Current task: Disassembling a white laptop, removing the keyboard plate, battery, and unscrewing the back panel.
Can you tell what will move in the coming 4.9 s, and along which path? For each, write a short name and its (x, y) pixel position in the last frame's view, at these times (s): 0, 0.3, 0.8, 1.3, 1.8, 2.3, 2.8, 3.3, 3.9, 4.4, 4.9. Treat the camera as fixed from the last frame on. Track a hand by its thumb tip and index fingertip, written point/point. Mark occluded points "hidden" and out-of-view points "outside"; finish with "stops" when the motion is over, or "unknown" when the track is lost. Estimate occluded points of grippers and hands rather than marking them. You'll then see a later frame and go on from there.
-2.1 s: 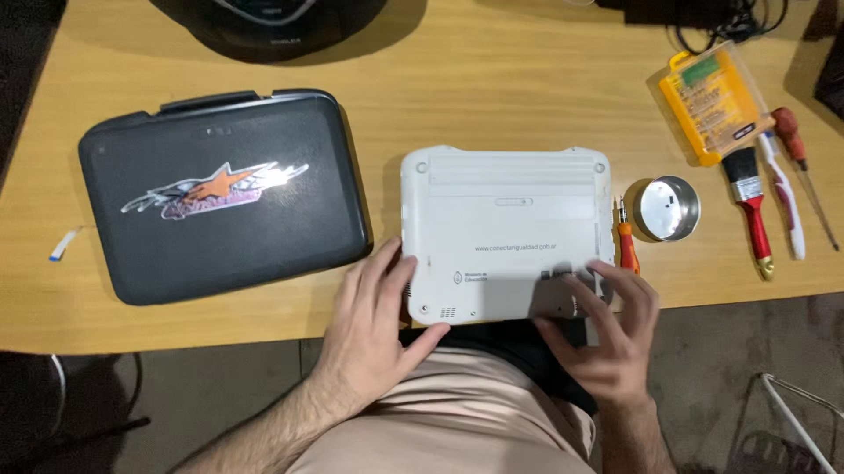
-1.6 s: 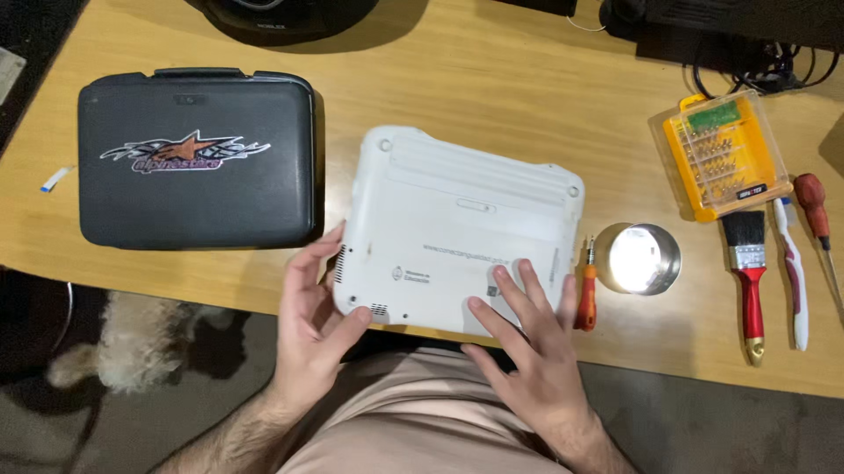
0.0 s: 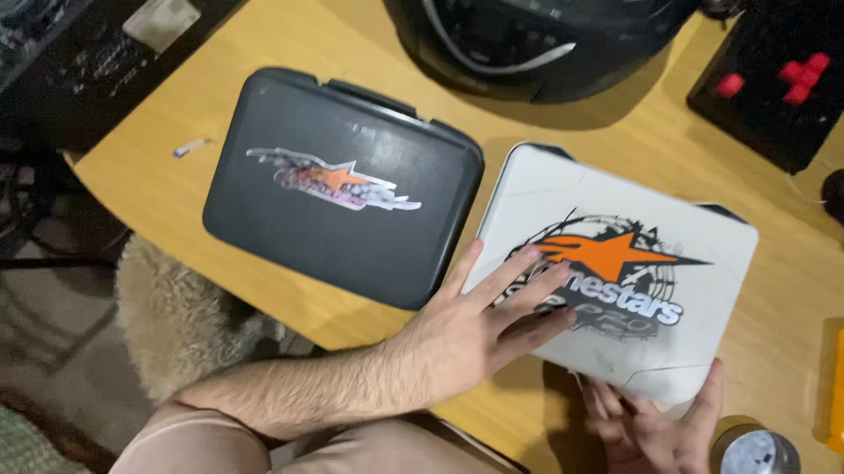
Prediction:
white laptop with large orange star sticker: (613, 271) (605, 280) (596, 283) stops
white laptop with dark gray lid: (343, 188) (343, 188) (343, 188) (343, 188) (329, 216) (318, 349) (325, 345) (323, 345) (330, 326) (327, 308) (319, 268)
left hand: (521, 337)/(573, 316) (513, 337)/(561, 325) (506, 361)/(560, 335) (499, 409)/(507, 396) (425, 321)/(413, 262) (389, 427)/(384, 377) (297, 425)/(297, 361) (275, 442)/(230, 376) (227, 317)/(206, 275) (203, 251)/(190, 242) (193, 243)/(184, 245)
right hand: (714, 380)/(664, 356) (630, 438)/(692, 365) (602, 433)/(687, 388) (544, 438)/(551, 424) (534, 372)/(545, 324) (494, 404)/(514, 376) (441, 455)/(438, 429) (448, 427)/(450, 397) (436, 416)/(437, 409) (393, 417)/(392, 408) (397, 417)/(402, 406)

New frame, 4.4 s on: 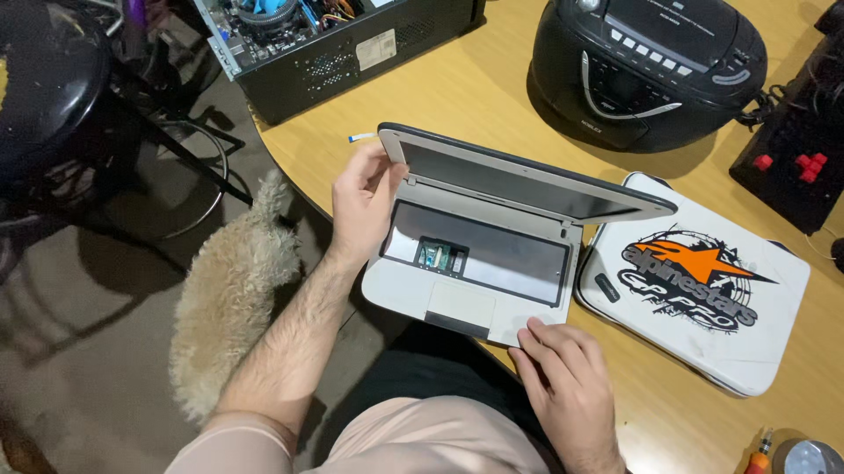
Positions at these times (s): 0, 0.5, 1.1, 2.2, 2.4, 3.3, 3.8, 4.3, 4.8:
white laptop with dark gray lid: (481, 244) (487, 209) (485, 211) (480, 206) stops
red and orange precision screwdriver: (758, 459) (758, 459) (758, 459) (758, 459) (758, 459) (705, 404) (605, 269) (594, 268) (595, 265)
left hand: (400, 170)/(400, 156) (398, 160)/(393, 158) (435, 273)/(421, 264) (497, 330)/(503, 297) (531, 367)/(551, 316) (555, 356)/(552, 303) (554, 350)/(552, 298) stops
right hand: (515, 354)/(523, 340) (520, 354)/(530, 341) (522, 349)/(531, 343) (531, 368)/(538, 355) (602, 411)/(611, 406) (722, 412)/(717, 397) (581, 270)/(609, 257) (566, 274)/(587, 257) (569, 275)/(576, 255)

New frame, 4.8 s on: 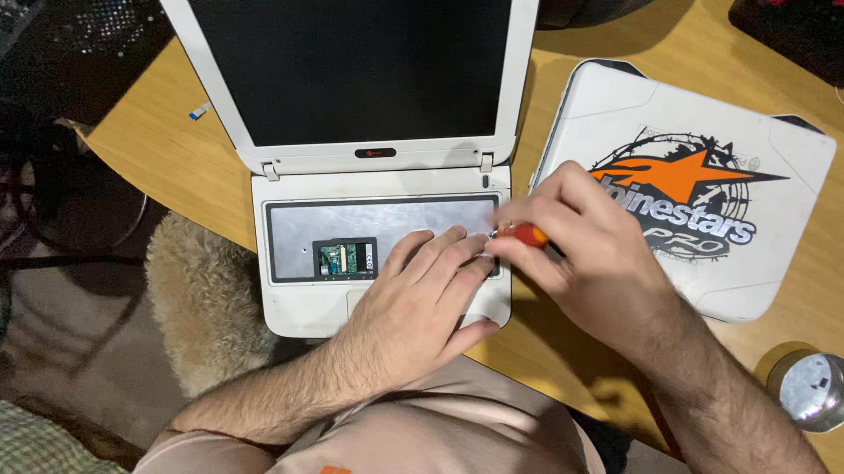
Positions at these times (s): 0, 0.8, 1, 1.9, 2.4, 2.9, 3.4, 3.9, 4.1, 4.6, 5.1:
red and orange precision screwdriver: (524, 233) (513, 229) (523, 222) (541, 243) (547, 244) (547, 246) (506, 231) (501, 234) (524, 235) (553, 256) (581, 305)
left hand: (495, 329)/(488, 267) (493, 331)/(487, 271) (495, 331)/(489, 269) (481, 261)/(478, 236) (481, 258)/(479, 234) (482, 255)/(480, 234) (485, 258)/(479, 231) (485, 263)/(479, 232) (484, 262)/(480, 233) (484, 252)/(485, 238) (472, 249)/(481, 236)
right hand: (495, 248)/(499, 221) (504, 246)/(515, 237) (494, 248)/(534, 216) (542, 252)/(528, 227) (540, 246)/(540, 236) (541, 249)/(542, 238) (501, 250)/(494, 212) (511, 235)/(520, 232) (507, 254)/(535, 229) (548, 264)/(551, 249) (570, 313)/(585, 309)

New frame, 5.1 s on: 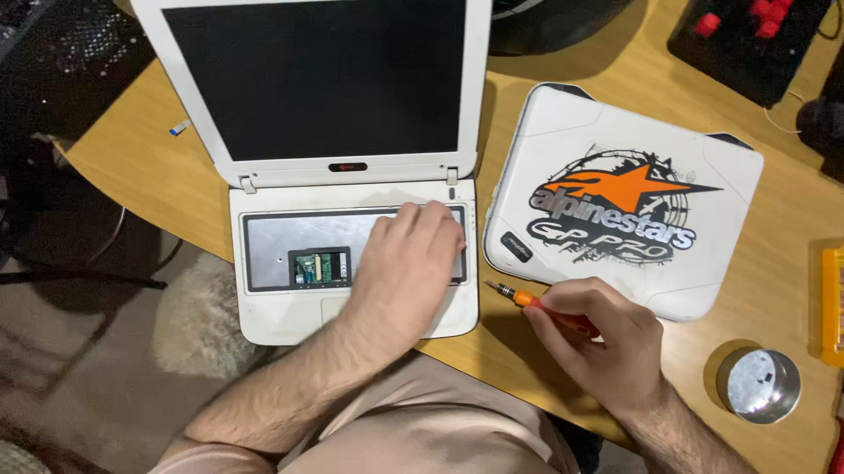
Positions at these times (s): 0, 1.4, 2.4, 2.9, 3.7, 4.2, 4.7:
red and orange precision screwdriver: (543, 308) (712, 459) (556, 368) (481, 329) (429, 193) (423, 184) (452, 185)
left hand: (444, 258)/(453, 245) (665, 439)/(671, 431) (387, 327)/(371, 327) (345, 302)/(331, 290) (365, 277)/(357, 257) stops
right hand: (534, 316)/(547, 312) (684, 431)/(690, 428) (548, 373)/(551, 347) (465, 329)/(465, 323) (416, 207)/(440, 170) (404, 199)/(431, 176) (429, 204)/(460, 177)

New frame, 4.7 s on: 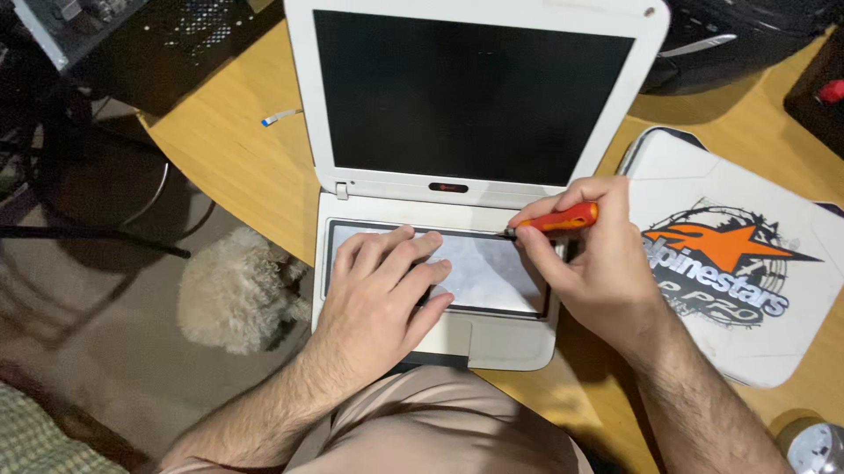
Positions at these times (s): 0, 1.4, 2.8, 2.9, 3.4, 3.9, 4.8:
red and orange precision screwdriver: (557, 220) (669, 216) (775, 433) (771, 430) (750, 421) (744, 421) (729, 427)
silver keyboard plate with black border: (442, 267) (448, 304) (586, 417) (587, 413) (578, 393) (572, 391) (559, 392)
left hand: (449, 297)/(443, 276) (448, 316)/(457, 304) (430, 313)/(437, 297) (439, 316)/(439, 304) (438, 315)/(433, 307) (436, 314)/(434, 307) (470, 383)/(465, 370)
right hand: (526, 235)/(567, 213) (634, 251)/(642, 225) (711, 450)/(713, 432) (710, 451)/(711, 429) (695, 445)/(696, 422) (692, 447)/(694, 426) (679, 423)/(686, 430)

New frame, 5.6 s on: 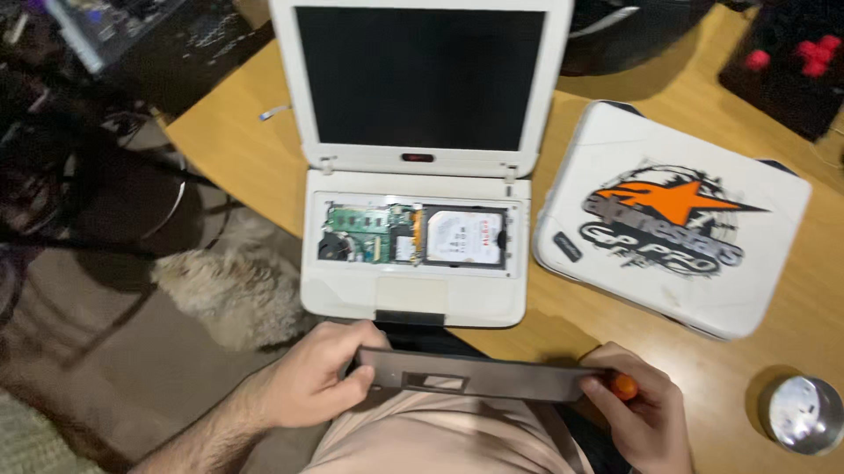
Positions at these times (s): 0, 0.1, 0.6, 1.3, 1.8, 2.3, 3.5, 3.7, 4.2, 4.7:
white laptop with large orange star sticker: (673, 219) (673, 219) (673, 219) (673, 219) (673, 219) (673, 219) (632, 211) (626, 236) (617, 323) (617, 323)
white laptop with dark gray lid: (417, 171) (417, 171) (417, 171) (417, 171) (417, 171) (407, 134) (408, 116) stops
red and orange precision screwdriver: (621, 386) (620, 383) (615, 382) (563, 303) (542, 307) (493, 287) (761, 417) (770, 432) outside outside
silver keyboard plate with black border: (485, 378) (482, 374) (488, 359) (435, 278) (425, 231) (403, 198) (399, 177) stops
left hand: (374, 365)/(380, 364) (370, 369)/(375, 368) (366, 349)/(368, 351) (331, 293)/(319, 253) (330, 257)/(307, 211) (316, 228)/(286, 202) (696, 267)/(743, 160) (699, 300)/(730, 182) (706, 377)/(719, 266) (587, 428)/(646, 325)
right hand: (586, 384)/(583, 381) (586, 380)/(582, 375) (570, 386)/(584, 382) (524, 335)/(564, 256) (498, 336)/(545, 266) (461, 311)/(510, 246) (727, 401)/(737, 387) (721, 414)/(743, 404) outside outside

